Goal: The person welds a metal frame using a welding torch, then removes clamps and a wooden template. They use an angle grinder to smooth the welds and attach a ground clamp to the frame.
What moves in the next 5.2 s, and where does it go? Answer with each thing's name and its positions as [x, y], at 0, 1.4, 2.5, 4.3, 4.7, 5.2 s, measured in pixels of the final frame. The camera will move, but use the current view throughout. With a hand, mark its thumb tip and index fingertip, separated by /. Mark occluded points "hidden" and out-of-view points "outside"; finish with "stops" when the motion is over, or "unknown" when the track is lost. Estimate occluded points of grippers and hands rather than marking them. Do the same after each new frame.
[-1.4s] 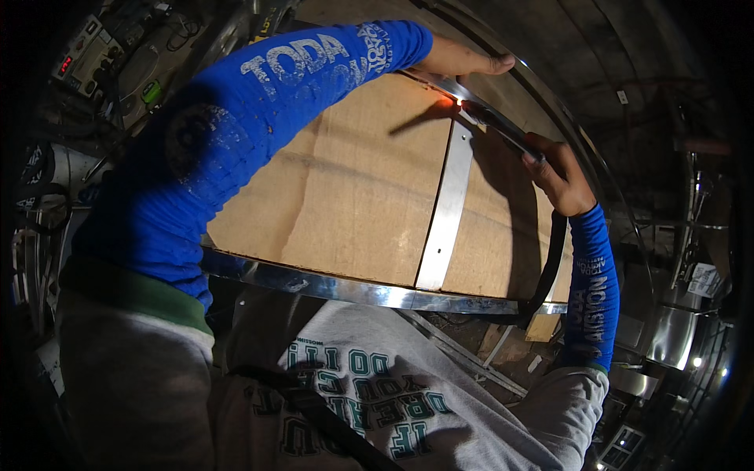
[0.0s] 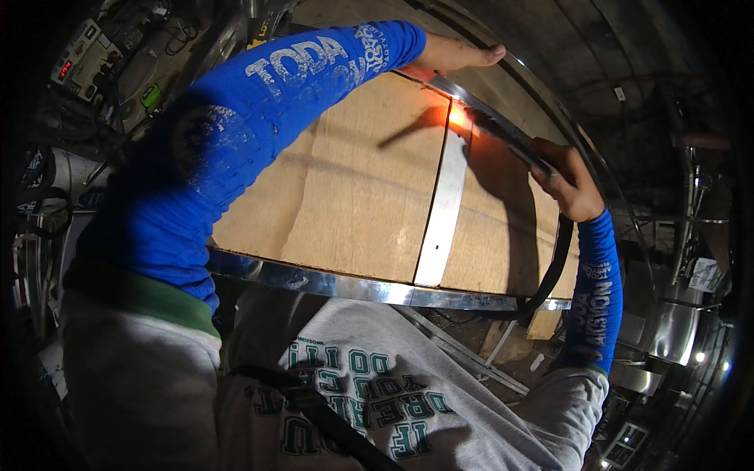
black TIG welding torch: [518, 144] [557, 217] [556, 210] stops
left hand: [518, 59]/[473, 52] [527, 155]/[493, 152] [544, 189]/[516, 158] [550, 187]/[523, 160] [542, 179]/[515, 151] [545, 182]/[516, 152]
right hand: [532, 164]/[528, 150] [559, 228]/[561, 226] [561, 222]/[562, 225] [559, 221]/[559, 228] [559, 225]/[559, 219] [560, 216]/[559, 225]

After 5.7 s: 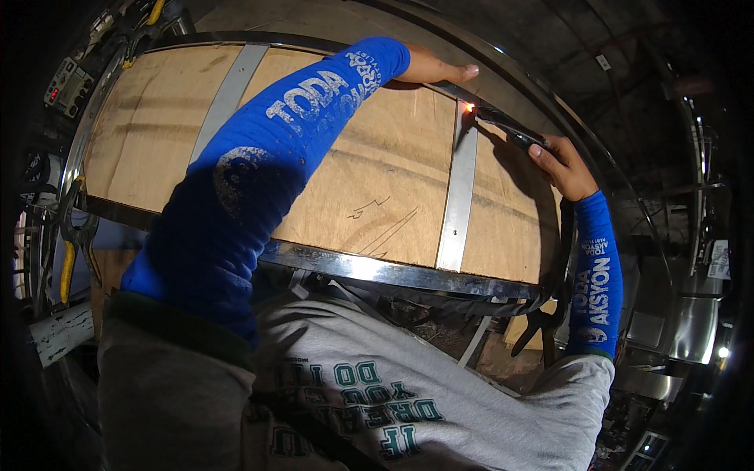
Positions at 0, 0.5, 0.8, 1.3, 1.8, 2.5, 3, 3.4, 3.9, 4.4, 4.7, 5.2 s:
left hand: [482, 81]/[443, 69] [483, 80]/[444, 67] [481, 78]/[446, 68] [481, 76]/[449, 65] [485, 72]/[463, 63] [484, 77]/[454, 66] [485, 75]/[457, 64] [482, 76]/[451, 65] [485, 76]/[457, 65] [482, 75]/[453, 62] [486, 75]/[455, 64] [485, 74]/[461, 66]
right hand: [529, 146]/[530, 159] [528, 154]/[525, 152] [526, 141]/[531, 158] [528, 151]/[525, 154] [525, 141]/[527, 157] [530, 135]/[525, 142] [525, 147]/[521, 153] [523, 134]/[525, 152] [528, 143]/[522, 148] [526, 143]/[524, 156] [525, 140]/[523, 153] [525, 148]/[519, 152]

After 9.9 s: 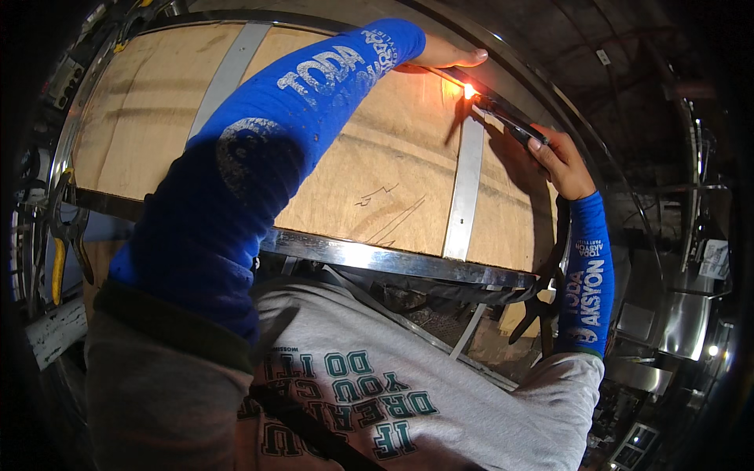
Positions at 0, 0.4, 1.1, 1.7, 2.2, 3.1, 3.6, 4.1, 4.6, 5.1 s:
black TIG welding torch: [520, 128] [591, 160] [575, 423] [539, 444] [283, 283] [263, 242] [353, 302] [366, 348] [270, 307] [285, 323]
thin filler rod: [445, 77] hidden hidden outside hidden hidden hidden hidden hidden hidden
stainless steel frame: [342, 144] [342, 144] [342, 144] [342, 144] [342, 144] [342, 144] [338, 124] [342, 116] [349, 112] [371, 107]
plywood template: [342, 144] [342, 144] [342, 144] [342, 144] [342, 144] [342, 144] [342, 124] [345, 120] [354, 113] [372, 107]
yellow-handled locking clamp: [66, 238] [66, 238] [66, 238] [66, 238] [66, 238] [66, 238] [71, 244] [70, 247] [74, 239] [83, 217]
yellow-handled locking clamp: [538, 314] [538, 314] [538, 314] [538, 314] [538, 314] [538, 314] [528, 336] [536, 322] [534, 325] [536, 313]
left hand: [486, 63]/[460, 54] [463, 58]/[438, 57] [411, 41]/[391, 33] [393, 2]/outside unknown
right hand: [528, 137]/[523, 148] [575, 173]/[593, 142] [567, 432]/[580, 404] [524, 448]/[557, 423] [262, 340]/[291, 292] [236, 300]/[272, 254] [317, 338]/[351, 312] [330, 364]/[348, 343] [253, 305]/[258, 301] [260, 314]/[269, 310]

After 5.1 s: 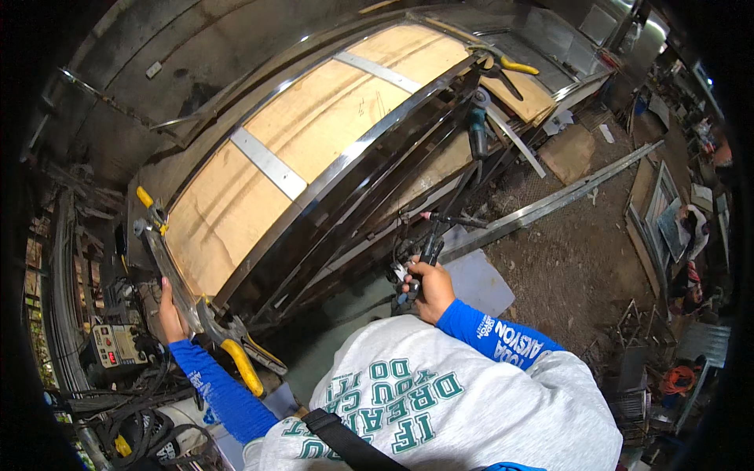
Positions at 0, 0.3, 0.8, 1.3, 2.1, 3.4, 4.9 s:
black TIG welding torch: [430, 250] [440, 247] [422, 218] [409, 213] [424, 208] [424, 208] [456, 240]
stainless steel frame: [318, 121] [321, 119] [317, 126] [314, 129] [309, 134] [313, 135] [310, 117]
yellow-handled locking clamp: [231, 345] [231, 346] [232, 350] [233, 352] [235, 349] [236, 360] [211, 330]
yellow-handled locking clamp: [151, 208] [151, 211] [150, 210] [151, 207] [149, 210] [150, 213] [153, 190]
yellow-handled locking clamp: [502, 68] [502, 69] [500, 67] [497, 63] [497, 63] [503, 67] [512, 80]
left hand: [162, 280]/[175, 270] [164, 283]/[175, 274] [165, 325]/[177, 310] [184, 335]/[189, 326] [188, 334]/[195, 314] [183, 351]/[190, 329] [160, 310]/[176, 289]
right hand: [411, 265]/[414, 258] [422, 257]/[426, 252] [409, 234]/[411, 228] [403, 238]/[403, 232] [413, 223]/[412, 219] [412, 229]/[413, 223] [440, 261]/[442, 254]

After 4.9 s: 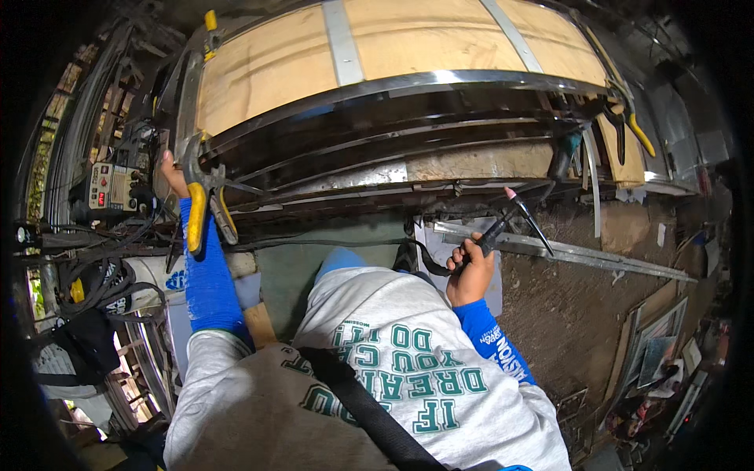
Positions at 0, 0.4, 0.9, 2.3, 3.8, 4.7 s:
black TIG welding torch: [495, 230] [443, 192] [354, 190] [364, 147] [358, 240] [405, 194]
stainless steel frame: [412, 33] [418, 27] [407, 26] [382, 28] stops
plywood template: [418, 32] [393, 20] [359, 19] [316, 16] stops
yellow-handled locking clamp: [201, 194] [248, 171] [262, 169] [257, 259] hidden [229, 169]
yellow-handled locking clamp: [211, 34] [200, 39] [184, 42] [194, 39] [196, 26] hidden
yellow-handled locking clamp: [627, 121] [576, 77] [448, 26] [631, 115] stops
left hand: [162, 156]/[189, 140] [190, 134]/[196, 117] [189, 135]/[195, 121] [243, 288]/[231, 259] outside/[246, 3] [206, 126]/[196, 117]
right hand: [468, 241]/[473, 234] [409, 215]/[433, 193] [339, 227]/[361, 209] [353, 179]/[365, 158] [317, 260]/[346, 254] [385, 204]/[393, 195]

